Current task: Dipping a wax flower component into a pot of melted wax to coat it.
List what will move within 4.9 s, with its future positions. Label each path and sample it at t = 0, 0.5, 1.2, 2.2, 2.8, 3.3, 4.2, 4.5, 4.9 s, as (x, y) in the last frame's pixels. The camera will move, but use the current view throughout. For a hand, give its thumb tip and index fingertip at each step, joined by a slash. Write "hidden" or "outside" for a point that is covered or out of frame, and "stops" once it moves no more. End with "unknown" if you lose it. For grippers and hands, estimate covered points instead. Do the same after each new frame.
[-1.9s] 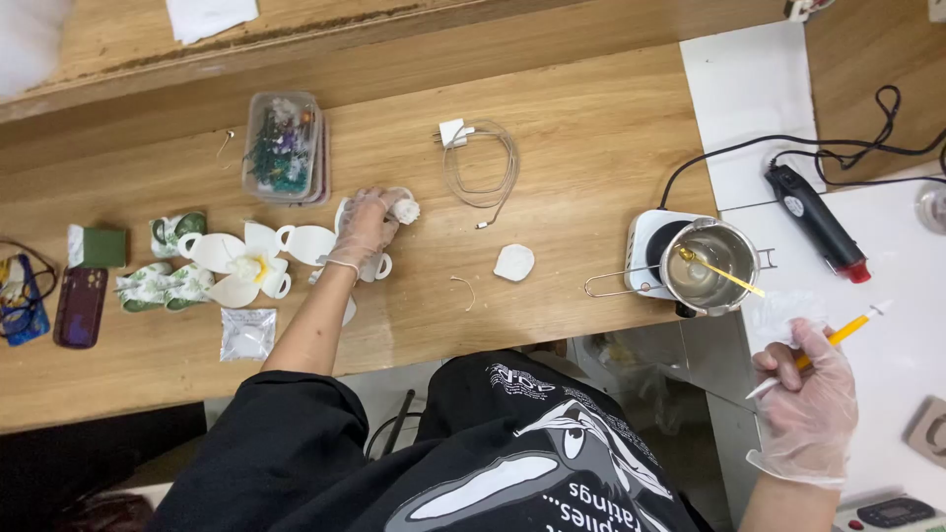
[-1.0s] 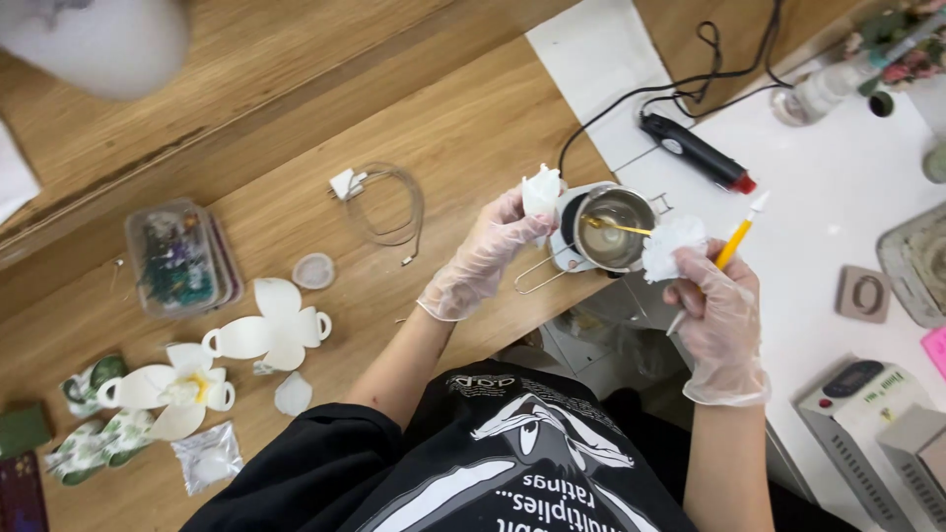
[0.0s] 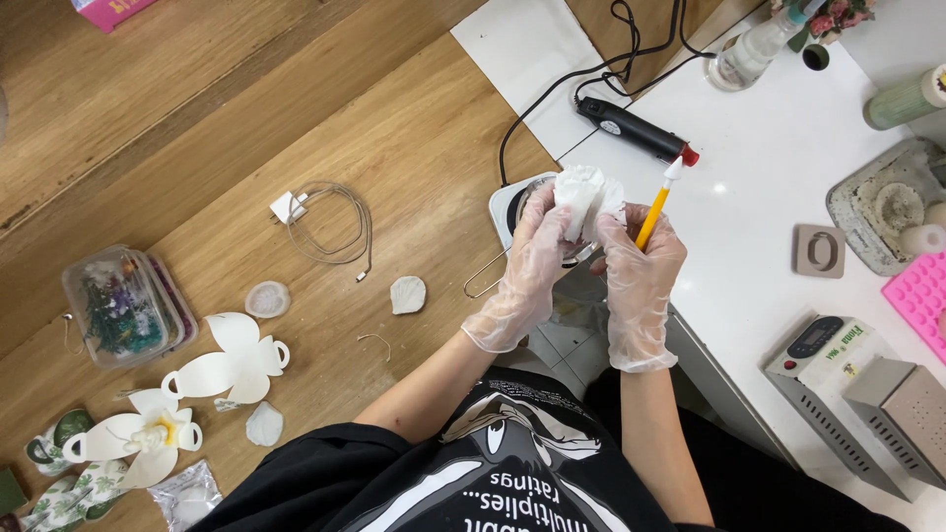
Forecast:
white wax flower bud: (576, 198) (589, 198) (588, 197) (602, 184) (555, 191) (331, 268) (412, 245) (527, 232) (551, 206)
yellow sculpting tool with white tips: (652, 217) (646, 221) (651, 232) (650, 233) (615, 224) (461, 243) (374, 306) stops
long gold spoon: (574, 220) (574, 220) (574, 220) (574, 220) (574, 220) (574, 220) (574, 220) (589, 240) (600, 230)
left hand: (560, 211)/(559, 185) (590, 223)/(561, 173) (596, 229)/(571, 187) (588, 227)/(573, 178) (533, 202)/(550, 175) (307, 285)/(333, 250) (386, 242)/(408, 229) (513, 229)/(528, 220) (550, 210)/(546, 199)
right hand: (606, 214)/(612, 213) (607, 221)/(609, 196) (605, 232)/(602, 211) (599, 221)/(612, 207) (563, 225)/(572, 202) (428, 279)/(423, 256) (609, 262)/(614, 263) (638, 236)/(641, 234) (627, 227)/(622, 222)

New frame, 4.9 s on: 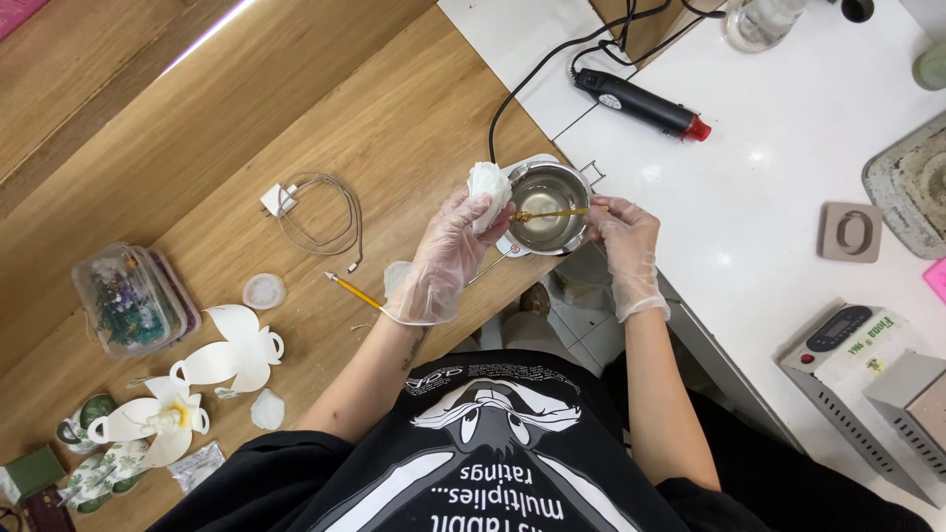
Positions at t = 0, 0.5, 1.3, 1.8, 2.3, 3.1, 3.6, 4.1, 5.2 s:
white wax flower bud: (489, 192) (502, 185) (524, 186) (518, 182) (521, 179) (537, 176) (541, 179) (498, 208) (527, 228)
long gold spoon: (562, 213) (598, 205) (612, 195) (610, 206) (572, 215) (572, 215) (572, 215) (561, 214) (568, 210)
left hand: (483, 197)/(489, 184) (500, 193)/(496, 179) (520, 191)/(519, 176) (519, 195)/(517, 171) (525, 192)/(520, 170) (543, 193)/(534, 174) (542, 195)/(535, 172) (487, 216)/(498, 205) (510, 226)/(525, 218)
right hand: (593, 208)/(590, 202) (658, 214)/(651, 210) (659, 206)/(650, 200) (667, 219)/(659, 214) (618, 215)/(654, 193) (536, 250)/(560, 167) (563, 232)/(609, 174) (597, 220)/(605, 223) (640, 210)/(643, 209)

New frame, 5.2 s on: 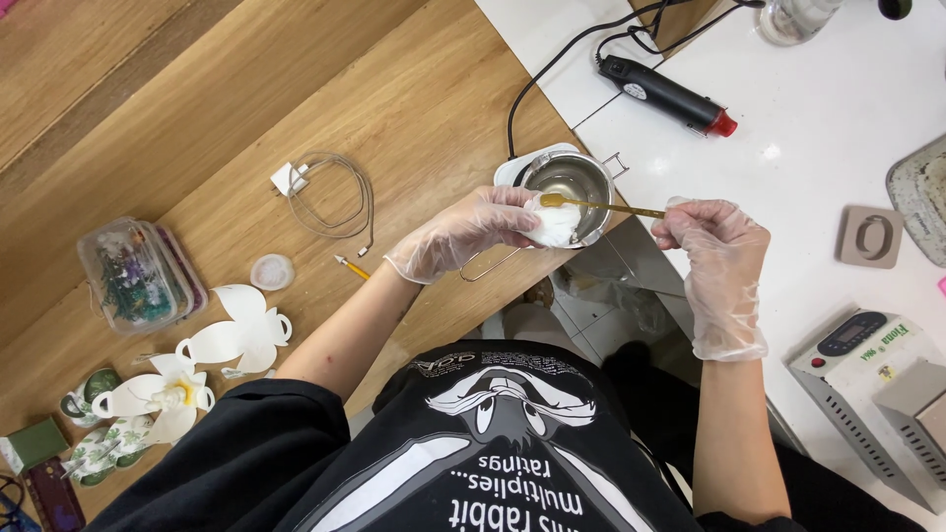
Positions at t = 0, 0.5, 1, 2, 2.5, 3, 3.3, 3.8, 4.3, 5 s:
white wax flower bud: (553, 222) (554, 224) (554, 206) (579, 187) (583, 188) (580, 188) (581, 192) (584, 198) (581, 214) (576, 197)
long gold spoon: (606, 207) (643, 192) (600, 215) hidden hidden (594, 220) stops
left hand: (537, 219)/(550, 210) (537, 218)/(557, 204) (539, 223)/(553, 185) (536, 198)/(564, 176) (542, 202)/(566, 182) (539, 204)/(564, 183) (542, 206)/(565, 187) (543, 211)/(573, 193) (538, 221)/(571, 198) (535, 218)/(572, 186)
right hand: (671, 210)/(675, 209) (701, 208)/(700, 208) (626, 220)/(624, 217) (555, 222)/(571, 164) (557, 227)/(578, 167) (545, 224)/(567, 175) (550, 231)/(572, 178) (553, 234)/(575, 177) (550, 244)/(573, 181) (547, 243)/(579, 162)

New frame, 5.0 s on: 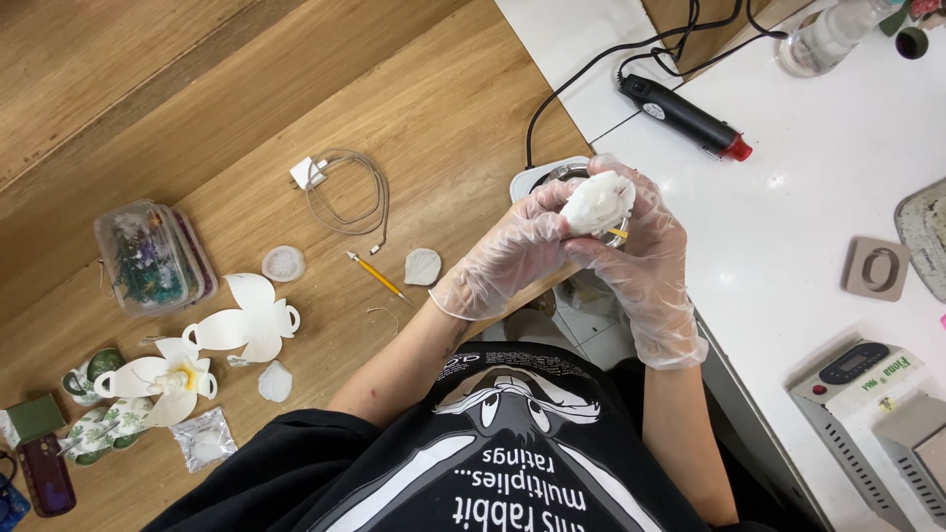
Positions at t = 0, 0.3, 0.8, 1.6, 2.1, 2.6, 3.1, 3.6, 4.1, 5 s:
white wax flower bud: (597, 204) (580, 186) (555, 173) (568, 169) (570, 167) (570, 167) (588, 166) (595, 165) (597, 159) (600, 174)
long gold spoon: (618, 232) (618, 232) (597, 217) (651, 216) (661, 210) (619, 213) (662, 206) stops
left hand: (556, 223)/(592, 193) (558, 203)/(572, 173) (556, 191)/(548, 162) (571, 181)/(557, 166) (571, 179)/(559, 165) (573, 181)/(558, 161) (588, 183)/(574, 162) (595, 186)/(581, 165) (595, 173)/(593, 150) (596, 199)/(586, 160)
right hand: (565, 248)/(601, 170) (658, 202)/(696, 175) (637, 230)/(644, 246) (698, 237)/(695, 252) (703, 236)/(698, 250) (644, 224)/(639, 237) (571, 248)/(600, 175) (555, 262)/(612, 174) (556, 263)/(610, 170) (606, 207)/(601, 192)

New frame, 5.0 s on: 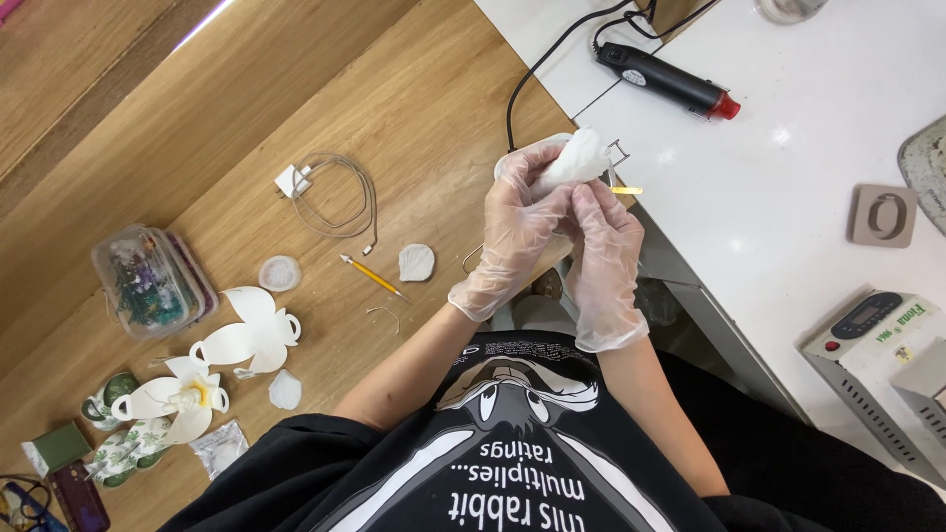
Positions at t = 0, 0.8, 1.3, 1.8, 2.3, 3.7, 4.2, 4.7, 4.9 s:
white wax flower bud: (573, 161) (578, 165) (571, 168) (525, 181) (509, 196) (542, 203) (543, 201) stops
long gold spoon: (624, 191) (624, 191) (624, 191) (624, 191) (571, 191) (588, 199) (592, 206) (580, 209) (584, 218)
left hand: (570, 187)/(558, 148) (562, 182)/(565, 157) (555, 181)/(557, 159) (502, 182)/(512, 165) (508, 207)/(504, 181) (536, 206)/(535, 186) (537, 207)/(546, 167) (533, 204)/(546, 175) (536, 206)/(550, 176)
right hand: (584, 194)/(578, 180) (587, 195)/(582, 187) (575, 195)/(575, 191) (628, 181)/(656, 175) (629, 195)/(630, 205) (683, 220)/(681, 223) (646, 209)/(645, 219) (619, 207)/(617, 223) (617, 198)/(650, 186)

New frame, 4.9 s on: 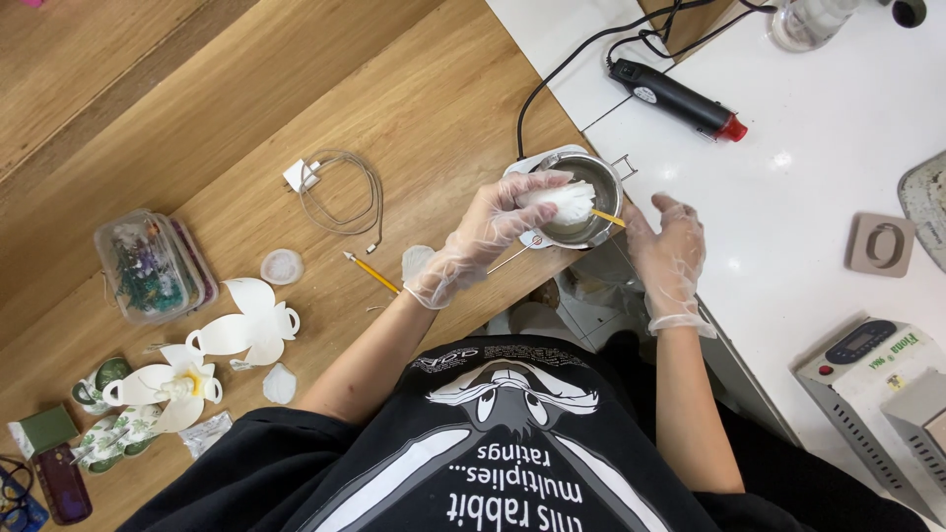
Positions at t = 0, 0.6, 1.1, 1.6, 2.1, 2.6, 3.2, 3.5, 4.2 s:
white wax flower bud: (562, 202) (569, 199) (540, 198) (529, 171) (513, 179) (509, 180) (553, 187) (555, 182) (572, 170)
left hand: (553, 212)/(567, 183) (567, 221)/(571, 167) (518, 194)/(538, 195) (500, 178)/(538, 163) (468, 188)/(518, 173) (468, 174)/(529, 167) (511, 175)/(562, 165) (515, 172)/(565, 165) (529, 168)/(579, 161)
right hand: (628, 209)/(660, 199) (587, 194)/(587, 169) (531, 198)/(545, 167) (521, 212)/(536, 147) (495, 221)/(498, 152) (478, 222)/(493, 159) (509, 231)/(532, 163) (527, 231)/(568, 139) (543, 218)/(556, 171)

